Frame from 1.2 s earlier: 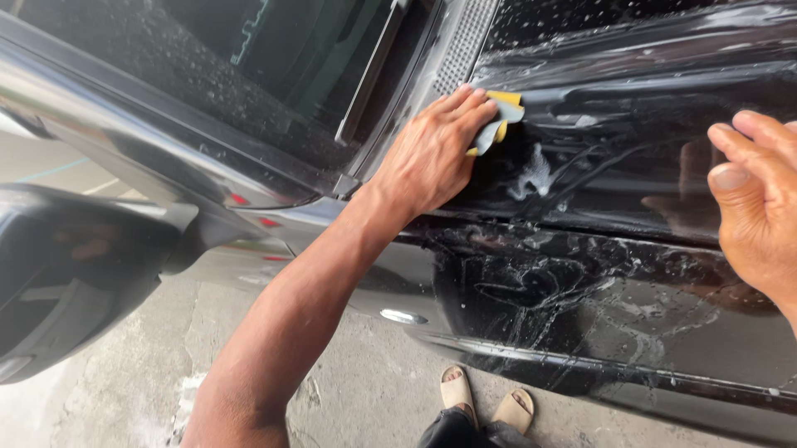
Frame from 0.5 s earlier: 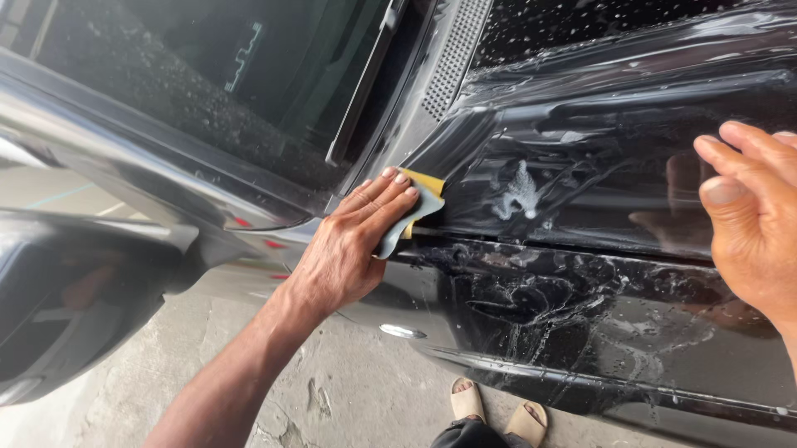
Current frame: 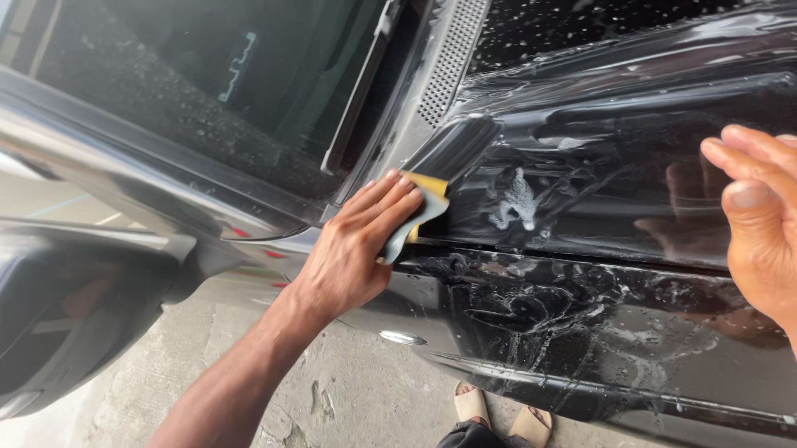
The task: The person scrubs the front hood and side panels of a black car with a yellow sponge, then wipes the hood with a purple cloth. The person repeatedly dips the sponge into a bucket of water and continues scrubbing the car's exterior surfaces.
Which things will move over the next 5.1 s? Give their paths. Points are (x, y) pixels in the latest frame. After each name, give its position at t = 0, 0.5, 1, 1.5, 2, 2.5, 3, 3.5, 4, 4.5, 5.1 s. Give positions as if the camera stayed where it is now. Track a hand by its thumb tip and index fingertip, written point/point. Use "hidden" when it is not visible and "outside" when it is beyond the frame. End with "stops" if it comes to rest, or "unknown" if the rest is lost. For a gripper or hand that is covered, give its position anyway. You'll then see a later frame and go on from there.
yellow and grey sponge pad: (413, 213) (451, 180) (506, 103) (487, 100) (486, 88) (506, 50) (511, 46) (518, 73) (572, 166) (581, 241) (574, 238)
left hand: (394, 238)/(427, 179) (423, 209)/(461, 159) (473, 142)/(492, 109) (479, 116)/(494, 85) (481, 96)/(493, 65) (489, 80)/(501, 53) (488, 81)/(500, 52) (503, 95)/(517, 63) (510, 188)/(578, 143) (522, 239)/(608, 231) (523, 219)/(595, 222)
right hand: (737, 189)/(718, 156) (731, 179)/(719, 148) (749, 175)/(735, 146) (784, 190)/(728, 159) (794, 189)/(723, 160) outside/(722, 164) outside/(734, 157) outside/(738, 165) outside/(774, 149) outside outside

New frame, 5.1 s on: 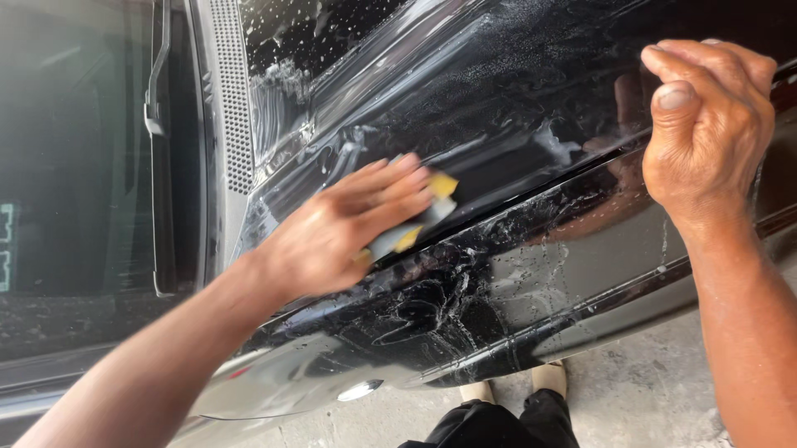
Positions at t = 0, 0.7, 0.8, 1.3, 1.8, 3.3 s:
yellow and grey sponge pad: (416, 217) (549, 92) (534, 114) (599, 50) (373, 173) (613, 142)
left hand: (370, 223)/(420, 196) (494, 140)/(541, 78) (475, 153)/(528, 93) (566, 89)/(588, 37) (368, 192)/(396, 138) (502, 161)/(591, 144)
right hand: (684, 111)/(653, 75) (674, 107)/(653, 79) (684, 105)/(664, 74) (729, 78)/(705, 47) (716, 76)/(696, 46) outside/(778, 37)

